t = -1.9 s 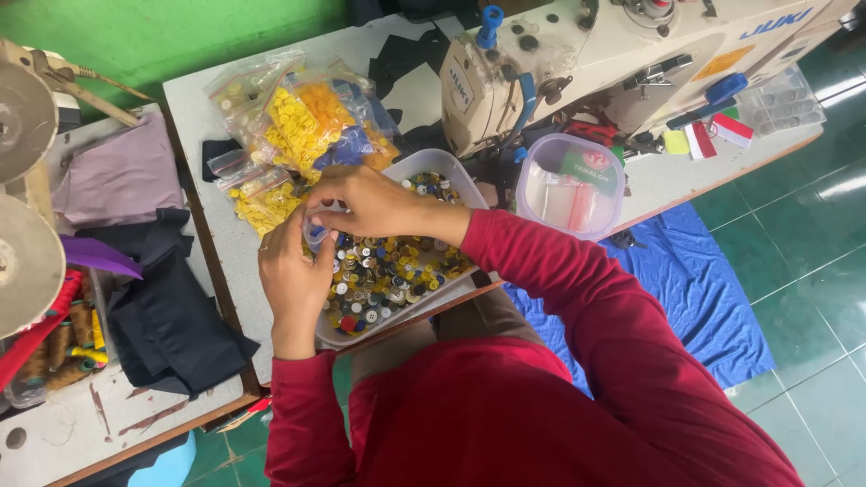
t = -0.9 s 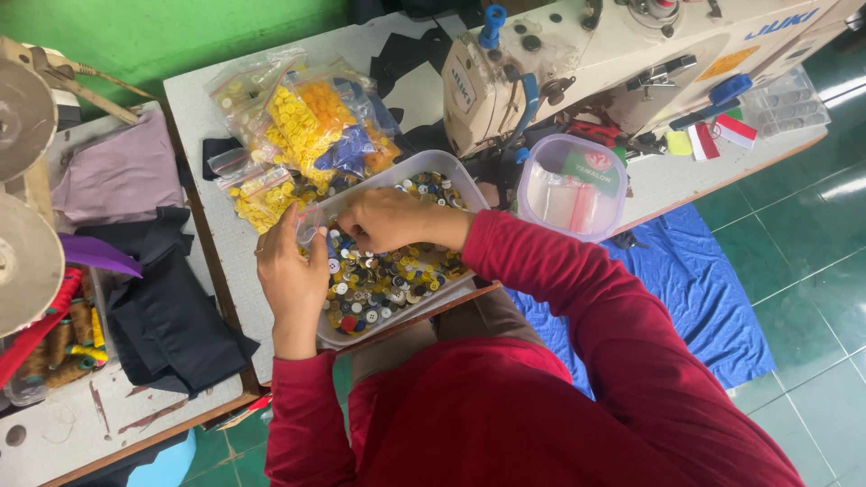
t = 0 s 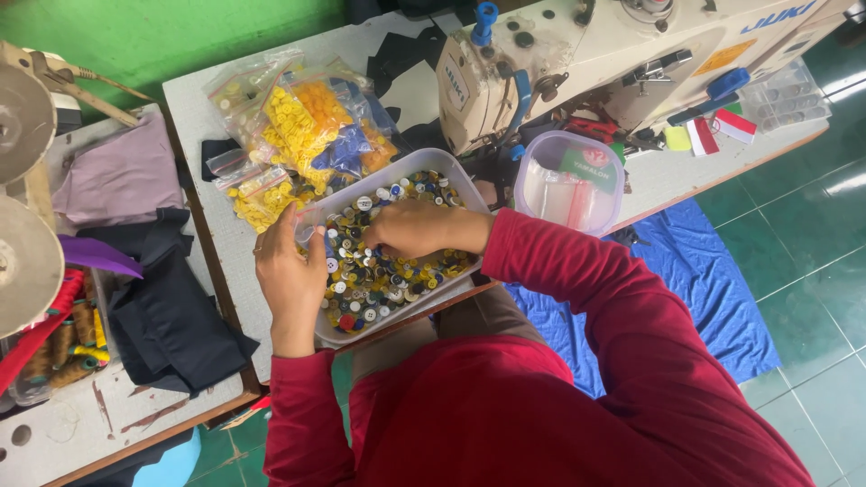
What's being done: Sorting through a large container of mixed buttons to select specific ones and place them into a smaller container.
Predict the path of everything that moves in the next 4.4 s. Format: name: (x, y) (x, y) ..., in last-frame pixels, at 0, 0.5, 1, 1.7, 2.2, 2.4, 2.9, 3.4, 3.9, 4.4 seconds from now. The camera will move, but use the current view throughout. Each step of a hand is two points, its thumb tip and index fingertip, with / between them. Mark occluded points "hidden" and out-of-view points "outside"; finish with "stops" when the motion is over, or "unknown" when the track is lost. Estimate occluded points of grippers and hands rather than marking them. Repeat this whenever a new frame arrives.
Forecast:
right hand: (387, 248)/(378, 248) (353, 223)/(351, 225) (359, 217)/(347, 218) (396, 254)/(395, 256) (401, 252)/(401, 252) (398, 242)/(395, 245) (375, 236)/(373, 244) (384, 240)/(377, 237) (378, 233)/(384, 235) (382, 222)/(386, 221)

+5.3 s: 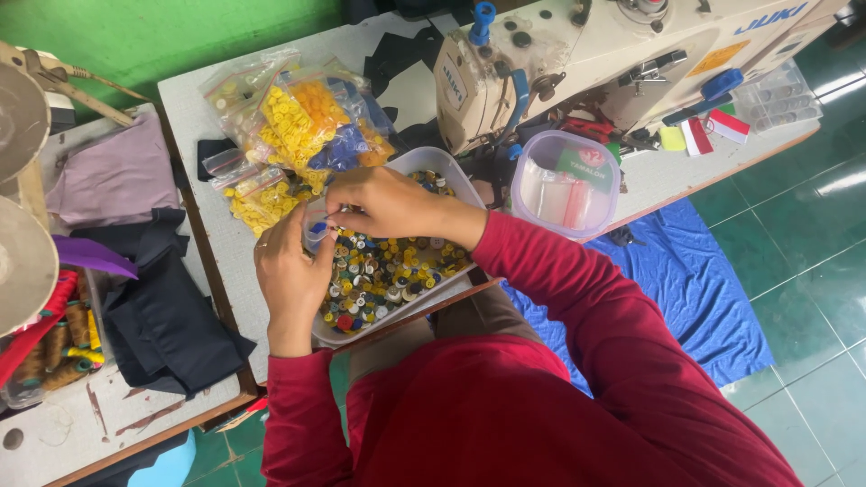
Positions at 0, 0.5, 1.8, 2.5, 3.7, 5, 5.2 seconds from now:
right hand: (329, 216)/(333, 217) (382, 239)/(387, 242) (394, 270)/(387, 264) (375, 252)/(376, 250) (376, 255)/(376, 254) (362, 235)/(363, 237) (361, 241)/(361, 241)

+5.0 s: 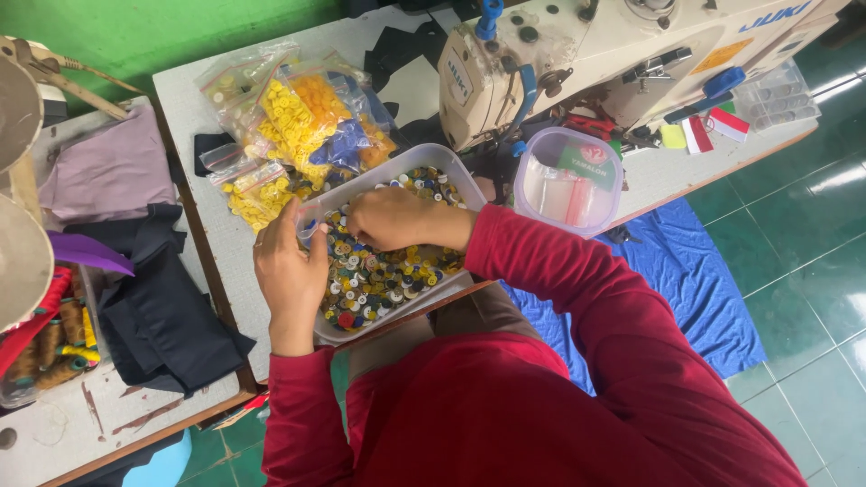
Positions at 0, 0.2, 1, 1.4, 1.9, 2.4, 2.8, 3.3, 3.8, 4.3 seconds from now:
right hand: (363, 234)/(363, 235) (362, 239)/(361, 239) (430, 236)/(423, 227) (398, 206)/(391, 210) (402, 212)/(401, 213) (407, 218)/(397, 210) (388, 213)/(384, 207) (334, 225)/(325, 228) (391, 202)/(377, 201) (390, 215)/(389, 213)

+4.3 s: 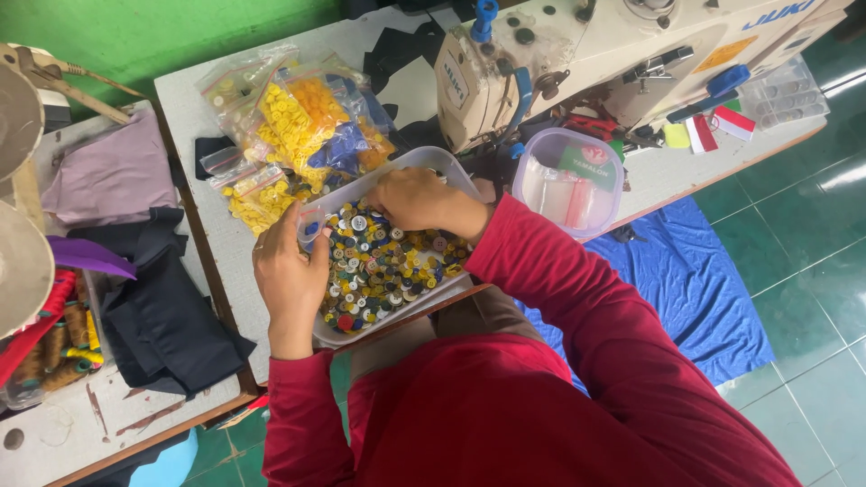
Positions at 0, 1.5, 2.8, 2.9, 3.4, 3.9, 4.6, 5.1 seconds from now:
blue button: hidden (338, 211) (312, 227) (313, 228) (313, 228) (312, 227) (313, 227) hidden
right hand: (390, 216)/(389, 214) (342, 209)/(330, 205) (380, 223)/(379, 230) (361, 219)/(361, 220) (358, 225)/(352, 218) (355, 229)/(348, 229) (356, 219)/(357, 222) (321, 219)/(315, 215)

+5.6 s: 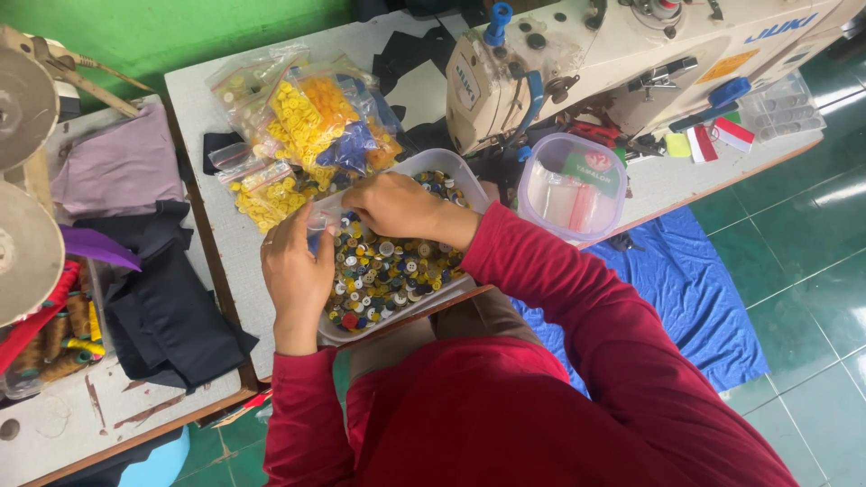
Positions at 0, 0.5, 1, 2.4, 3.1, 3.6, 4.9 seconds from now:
left hand: (330, 230)/(311, 205) (331, 230)/(313, 232) (335, 233)/(312, 207) (344, 233)/(320, 207) (334, 244)/(309, 200) (326, 240)/(308, 203) (340, 234)/(315, 207)
right hand: (356, 208)/(349, 208) (377, 215)/(374, 213) (383, 212)/(380, 216) (327, 220)/(322, 211) (383, 232)/(379, 233) (391, 230)/(382, 241) (356, 233)/(351, 225)

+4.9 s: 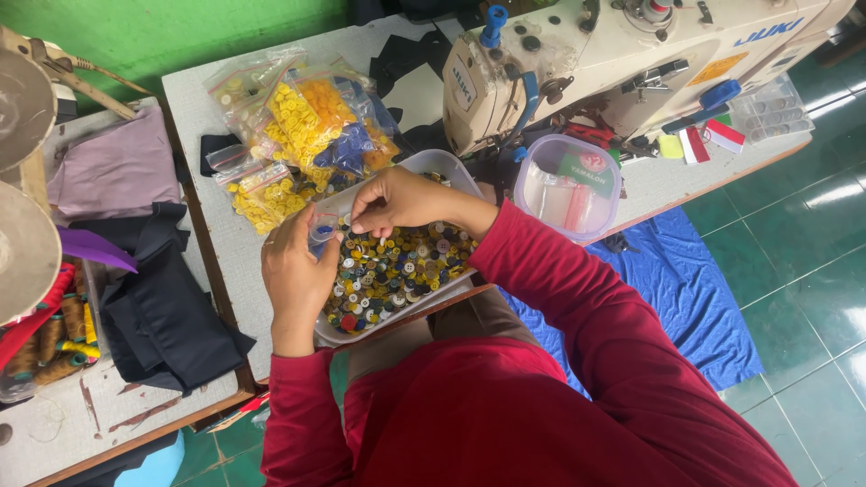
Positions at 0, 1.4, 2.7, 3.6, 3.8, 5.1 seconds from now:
right hand: (354, 233)/(349, 225) (378, 213)/(379, 210) (349, 214)/(338, 213) (388, 223)/(379, 228) (388, 231)/(378, 229) (389, 225)/(390, 228)

